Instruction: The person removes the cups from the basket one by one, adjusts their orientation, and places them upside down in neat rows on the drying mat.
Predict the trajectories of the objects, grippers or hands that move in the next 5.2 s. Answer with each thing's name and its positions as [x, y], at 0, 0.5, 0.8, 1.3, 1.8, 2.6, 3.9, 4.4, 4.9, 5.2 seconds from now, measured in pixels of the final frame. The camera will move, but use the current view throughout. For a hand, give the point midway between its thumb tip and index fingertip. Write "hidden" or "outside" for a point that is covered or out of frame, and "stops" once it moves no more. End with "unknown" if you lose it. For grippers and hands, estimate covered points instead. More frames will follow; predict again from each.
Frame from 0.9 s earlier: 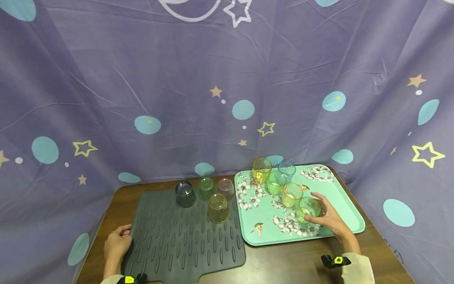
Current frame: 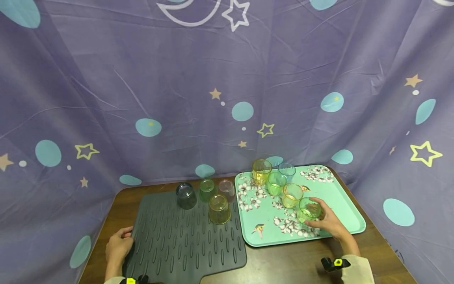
green glass cup: [309, 211] [309, 210] [309, 210] [309, 209] [313, 202] [310, 187] [279, 181] [262, 172] [245, 166] [235, 164]
right hand: [303, 210] [302, 211] [302, 211] [302, 209] [305, 202] [302, 186] [277, 180] [260, 172] [240, 165] [229, 164]

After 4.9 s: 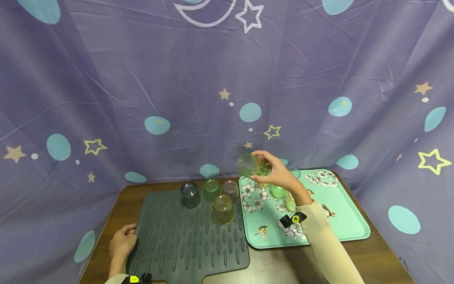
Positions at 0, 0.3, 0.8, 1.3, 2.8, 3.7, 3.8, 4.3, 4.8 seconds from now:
green glass cup: [253, 166] [243, 164] [232, 167] [225, 173] [201, 189] [194, 199] [193, 200] [188, 204] [188, 206]
right hand: [246, 166] [236, 165] [223, 167] [216, 175] [196, 189] [190, 200] [188, 202] [181, 202] [181, 206]

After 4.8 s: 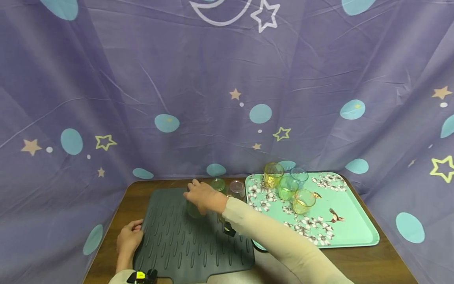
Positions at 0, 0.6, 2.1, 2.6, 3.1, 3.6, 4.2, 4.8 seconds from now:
green glass cup: [194, 206] [185, 206] [172, 200] [173, 200] hidden hidden [178, 199] [178, 199]
right hand: [188, 205] [179, 206] [166, 199] [168, 201] [165, 200] [160, 201] [170, 190] [250, 174]

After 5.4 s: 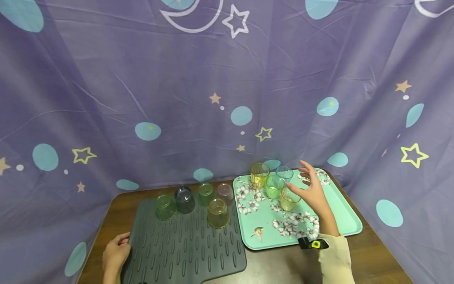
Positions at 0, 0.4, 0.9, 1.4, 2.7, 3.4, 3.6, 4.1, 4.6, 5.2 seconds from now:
right hand: [289, 173] [296, 185] [292, 194] [289, 197] [285, 199] [286, 200] [285, 200] [284, 201] stops

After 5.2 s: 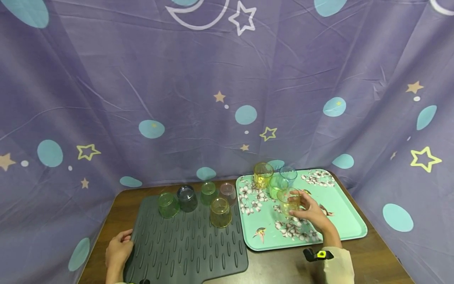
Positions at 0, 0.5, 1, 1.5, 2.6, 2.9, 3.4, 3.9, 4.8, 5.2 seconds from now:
pale amber glass cup: [291, 202] [290, 200] [288, 199] [285, 197] [277, 186] [268, 181] [248, 178] [222, 183] [194, 203] [190, 209]
right hand: [285, 202] [284, 202] [281, 201] [279, 198] [274, 186] [265, 180] [241, 177] [217, 183] [189, 205] [186, 209]

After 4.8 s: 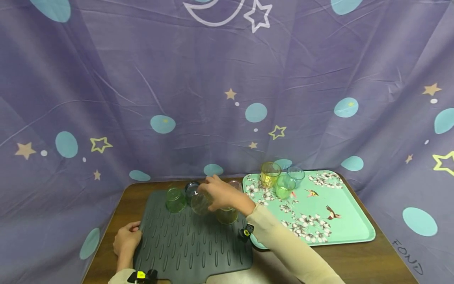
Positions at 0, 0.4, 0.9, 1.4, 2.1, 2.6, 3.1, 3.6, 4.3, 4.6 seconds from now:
pale amber glass cup: [202, 200] [198, 205] [197, 207] [197, 210] [198, 213] stops
right hand: [197, 201] [193, 205] [192, 206] [192, 209] [192, 213] [192, 214] [190, 214] stops

